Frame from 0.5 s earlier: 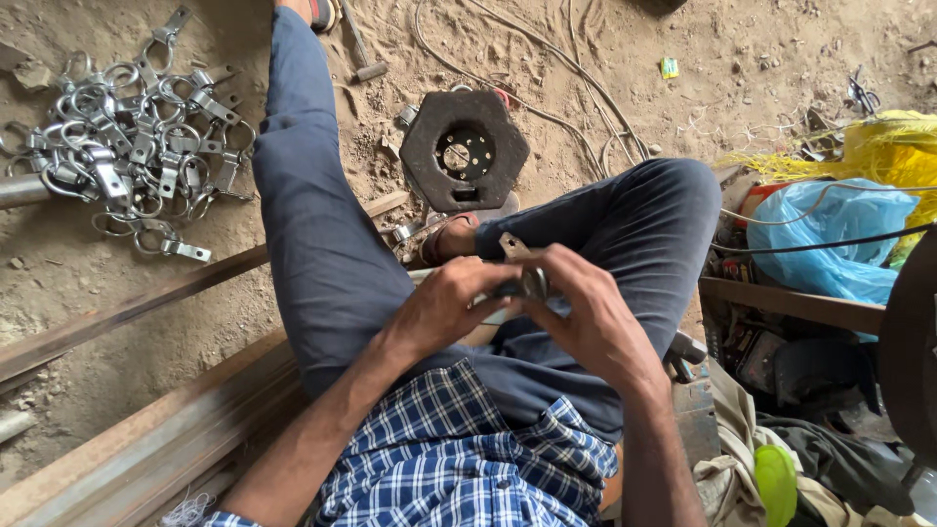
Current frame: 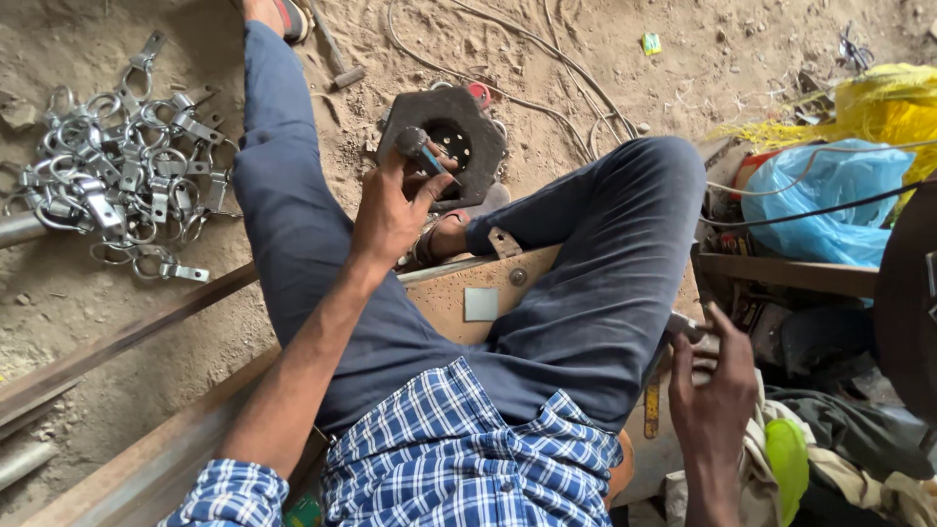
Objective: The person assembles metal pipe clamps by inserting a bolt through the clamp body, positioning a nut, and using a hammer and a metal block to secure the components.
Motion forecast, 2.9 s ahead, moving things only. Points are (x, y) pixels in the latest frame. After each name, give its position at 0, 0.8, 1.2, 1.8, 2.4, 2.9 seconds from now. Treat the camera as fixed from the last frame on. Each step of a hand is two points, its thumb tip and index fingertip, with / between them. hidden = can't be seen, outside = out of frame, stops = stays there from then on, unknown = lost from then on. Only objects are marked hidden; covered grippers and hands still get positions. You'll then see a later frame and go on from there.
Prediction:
steel punch with mushroomed head: (420, 149) (434, 159) (439, 160) (442, 171) (450, 172) (459, 166)
heavy dark-handled hammer: (678, 332) (678, 332) (678, 332) (678, 332) (702, 321) (554, 142)
left hand: (450, 176)/(437, 152) (454, 182)/(449, 149) (455, 186)/(452, 158) (455, 190)/(450, 157) (461, 190)/(455, 168) (465, 185)/(460, 163)
right hand: (678, 337)/(708, 306) (663, 396)/(677, 377) (661, 393)/(676, 373) (630, 379)/(647, 379) (658, 366)/(656, 373) (527, 245)/(538, 242)

